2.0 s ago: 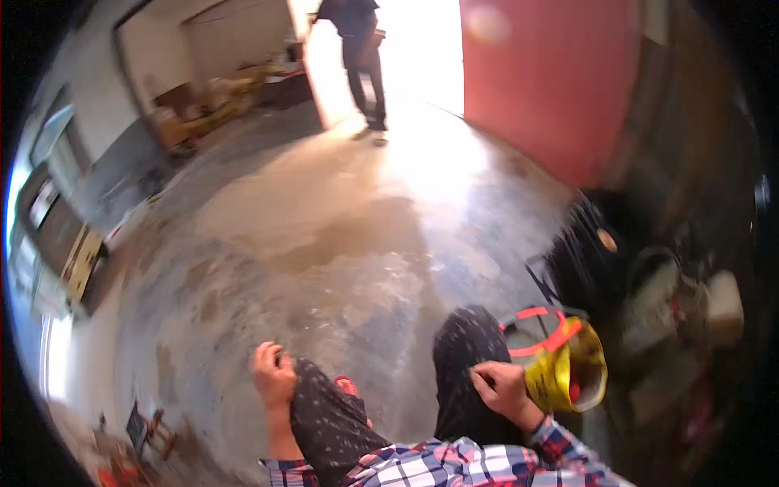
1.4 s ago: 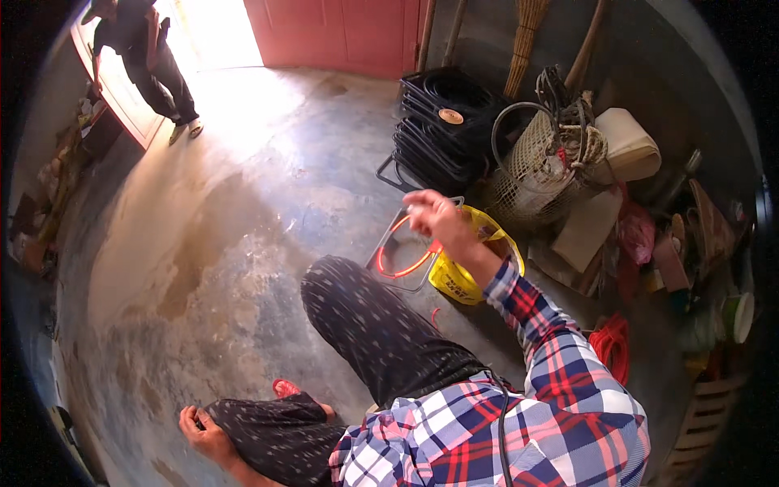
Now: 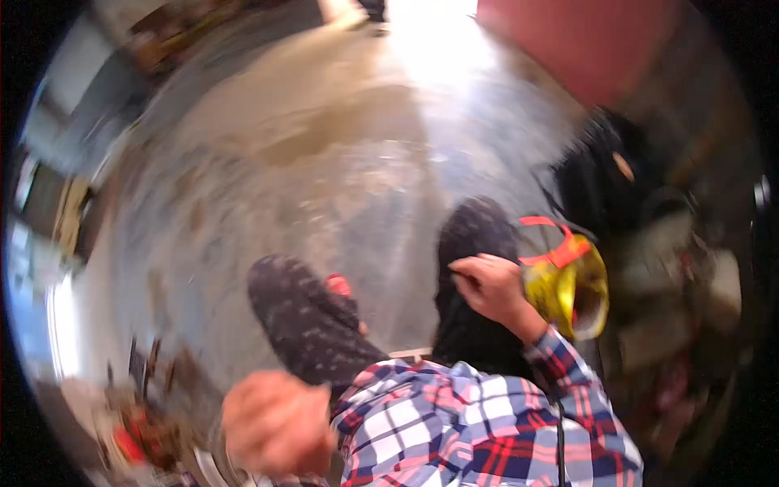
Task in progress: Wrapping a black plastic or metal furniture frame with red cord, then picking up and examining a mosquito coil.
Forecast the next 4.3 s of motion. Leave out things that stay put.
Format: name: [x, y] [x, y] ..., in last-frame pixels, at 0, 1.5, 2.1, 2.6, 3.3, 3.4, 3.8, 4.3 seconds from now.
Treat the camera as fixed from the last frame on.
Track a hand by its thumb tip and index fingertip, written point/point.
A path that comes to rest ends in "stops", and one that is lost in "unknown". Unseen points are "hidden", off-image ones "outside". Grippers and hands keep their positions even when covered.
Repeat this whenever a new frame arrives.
black frame with red-wrapped ring: [540, 241] [540, 241] [540, 241] [540, 241] [540, 241] [540, 241] [541, 241] [562, 191]
left hand: [333, 436]/[312, 417] outside [455, 355]/[490, 312] [463, 344]/[512, 311] [430, 322]/[445, 301] [429, 326]/[446, 303] [398, 323]/[407, 303] [459, 284]/[476, 259]
right hand: [460, 279]/[459, 270] [467, 282]/[469, 273] [454, 291]/[458, 287] [456, 292]/[461, 284] [559, 279]/[555, 279] [553, 272]/[548, 274] [541, 258]/[541, 257] [562, 259]/[566, 241]

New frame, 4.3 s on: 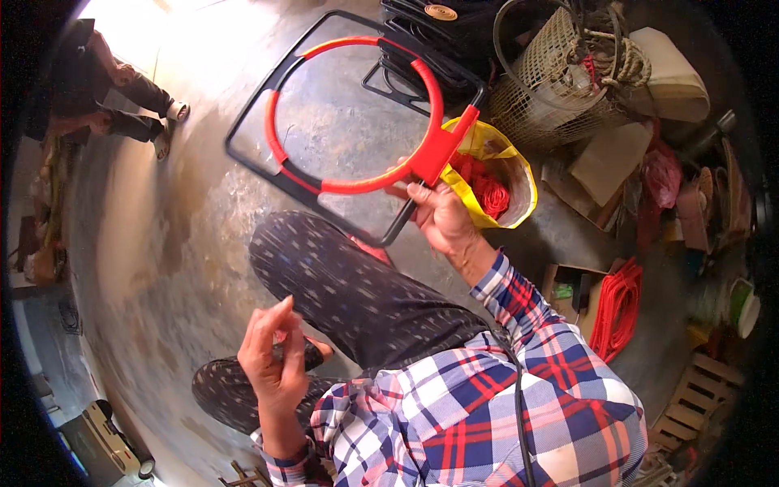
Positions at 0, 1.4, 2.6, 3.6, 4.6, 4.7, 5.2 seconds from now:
black frame with red-wrapped ring: [354, 119] [157, 426] [253, 388] stops
bundle of red cord: hidden [395, 250] [360, 263] [308, 288] [310, 286] [313, 287] [319, 287]
left hand: [296, 330]/[288, 300] [241, 427]/[238, 399] [305, 337]/[311, 333] [286, 339]/[294, 331] [279, 315]/[283, 299] stops
right hand: [411, 185]/[404, 163] [359, 225]/[363, 193] [363, 255]/[334, 240] [298, 298]/[291, 278] [296, 291]/[284, 273] [299, 293]/[287, 276] [302, 294]/[298, 280]

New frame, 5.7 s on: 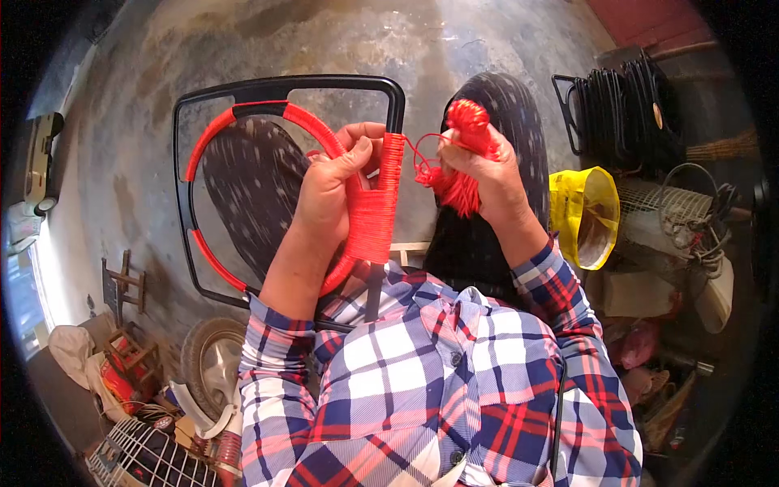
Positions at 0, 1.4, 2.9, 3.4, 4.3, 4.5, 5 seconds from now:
black frame with red-wrapped ring: [279, 201] [281, 203] [285, 204] [294, 197] stops
bundle of red cord: [464, 158] [422, 159] [608, 196] [550, 119] [391, 89] [375, 107] [474, 120]
left hand: [364, 138]/[381, 130] [372, 142]/[384, 136] [374, 144]/[400, 139] [384, 141]/[406, 132] [376, 140]/[393, 109] [368, 139]/[397, 120] [369, 139]/[391, 122]
right hand: [446, 148]/[444, 122] [401, 142]/[395, 139] [631, 176]/[621, 166] [560, 115]/[553, 79] [449, 150]/[454, 111] [443, 144]/[450, 101] [510, 136]/[516, 107]

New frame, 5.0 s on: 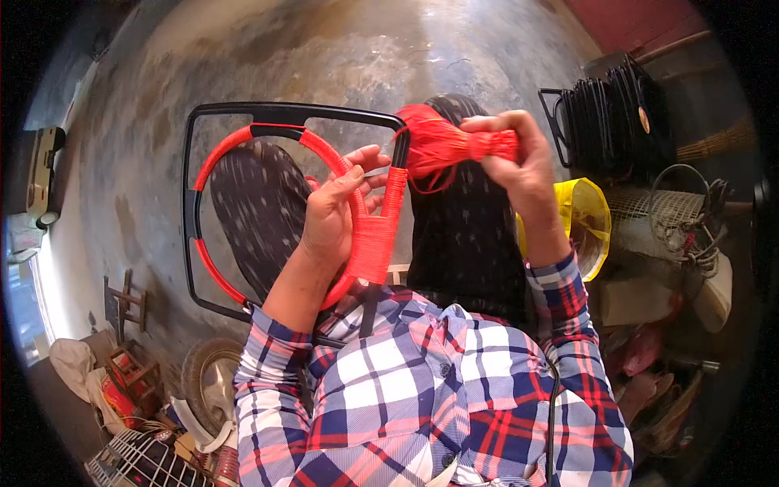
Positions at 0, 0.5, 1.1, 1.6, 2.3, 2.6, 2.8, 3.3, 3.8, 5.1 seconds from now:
bundle of red cord: [453, 144] [505, 156] [468, 207] [484, 206] [627, 207] [452, 243] [409, 193] [384, 161] [493, 229] [479, 218]
left hand: [355, 166]/[376, 150] [388, 182]/[405, 168] [393, 188]/[404, 167] [397, 188]/[397, 164] [345, 158]/[383, 159] [339, 153]/[389, 149] [357, 157]/[400, 154] [352, 165]/[380, 142] [363, 168]/[395, 167] [364, 202]/[377, 191]
right hand: [487, 156]/[492, 128] [571, 151]/[546, 120] [444, 194]/[445, 171] [471, 187]/[475, 166] [655, 211]/[644, 171] [437, 238]/[432, 186] [421, 193]/[413, 138] [388, 173]/[385, 119] [498, 229]/[502, 201] [451, 230]/[462, 218]

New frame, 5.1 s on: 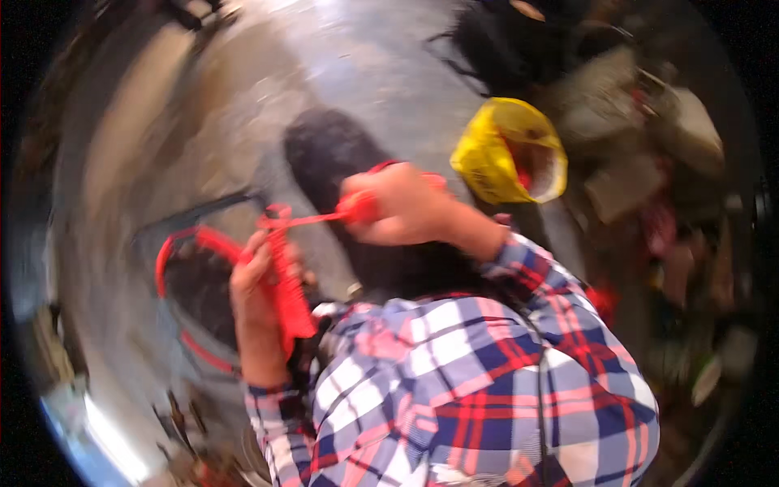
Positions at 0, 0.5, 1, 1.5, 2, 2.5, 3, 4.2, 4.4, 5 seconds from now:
bundle of red cord: [377, 201] [427, 206] [438, 200] [431, 179] [312, 154] [269, 201] [239, 212] [514, 127] [399, 186] [352, 245]
left hand: [264, 247]/[274, 229] [276, 242]/[284, 205] [273, 243]/[279, 219] [251, 240]/[278, 220] [248, 240]/[251, 215] [236, 250]/[249, 217] [228, 236]/[277, 208] [260, 250]/[276, 233] [266, 239]/[285, 227] [261, 241]/[280, 226]
right hand: [356, 228]/[360, 211] [409, 229]/[425, 214] [416, 211]/[431, 204] [404, 175]/[406, 161] [281, 206]/[252, 191] [265, 207]/[238, 184] [314, 221]/[304, 183] [548, 68]/[499, 47] [376, 158]/[366, 133] [322, 250]/[317, 230]

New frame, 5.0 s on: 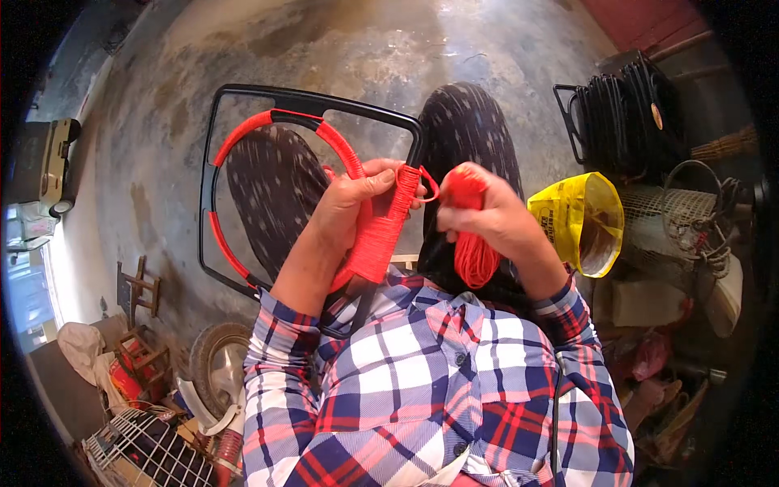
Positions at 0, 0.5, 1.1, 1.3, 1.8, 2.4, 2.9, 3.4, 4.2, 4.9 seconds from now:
bundle of red cord: [471, 225] [517, 252] [575, 217] [653, 219] [469, 254] [414, 178] [459, 132] [596, 219] [505, 218] [519, 214]
left hand: [389, 171]/[409, 169] [391, 172]/[411, 150] [383, 161]/[402, 155] [379, 156]/[403, 152] [379, 155]/[413, 152] [375, 167]/[402, 151] [352, 156]/[367, 134] [389, 162]/[419, 165] [384, 172]/[415, 155] [387, 163]/[402, 153]
right hand: [442, 213]/[445, 193] [490, 262]/[497, 236] [580, 183]/[581, 171] [680, 199]/[677, 205] [470, 265]/[449, 228] [452, 164]/[454, 141] [473, 146]/[475, 119] [613, 194]/[599, 188] [485, 222]/[494, 208] [522, 179]/[516, 174]

